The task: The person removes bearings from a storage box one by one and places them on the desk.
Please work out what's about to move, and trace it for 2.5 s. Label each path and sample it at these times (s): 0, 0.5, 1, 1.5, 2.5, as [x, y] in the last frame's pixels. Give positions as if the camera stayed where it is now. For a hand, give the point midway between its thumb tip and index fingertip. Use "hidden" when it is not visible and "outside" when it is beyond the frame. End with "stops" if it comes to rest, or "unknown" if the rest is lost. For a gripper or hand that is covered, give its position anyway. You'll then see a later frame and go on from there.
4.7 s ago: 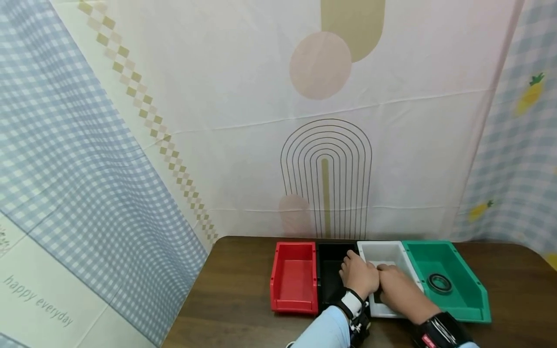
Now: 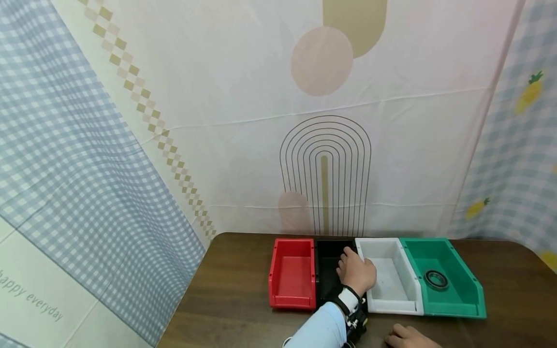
left hand: [359, 251] [359, 250] [359, 286] [343, 309] unknown

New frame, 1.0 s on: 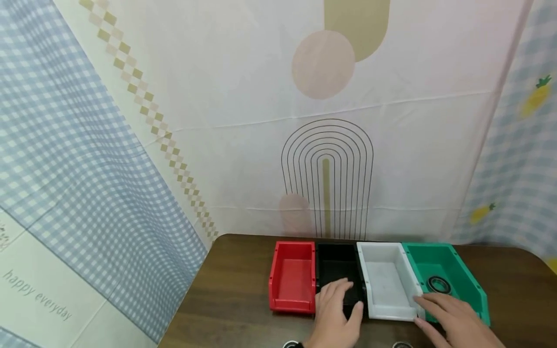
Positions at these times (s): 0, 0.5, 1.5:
left hand: [360, 291] [343, 314] unknown
right hand: [413, 311] [427, 309] unknown

